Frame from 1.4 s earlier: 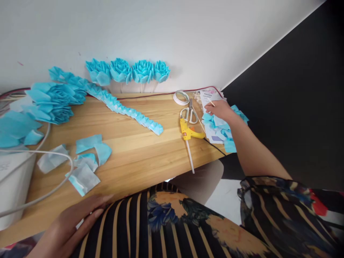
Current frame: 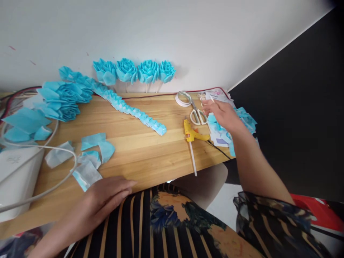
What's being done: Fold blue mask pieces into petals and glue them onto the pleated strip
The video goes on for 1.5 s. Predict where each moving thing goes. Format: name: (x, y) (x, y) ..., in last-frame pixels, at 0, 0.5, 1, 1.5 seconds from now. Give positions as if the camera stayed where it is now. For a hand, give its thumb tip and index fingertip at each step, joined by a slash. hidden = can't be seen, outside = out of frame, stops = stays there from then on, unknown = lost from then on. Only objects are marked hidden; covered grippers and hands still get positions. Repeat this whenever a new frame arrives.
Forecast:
long wooden stick: (136, 172) (159, 151) (143, 141) (144, 141)
left hand: (126, 192)/(136, 184) (164, 153)/(164, 160) (151, 140)/(152, 144) (150, 141)/(152, 145)

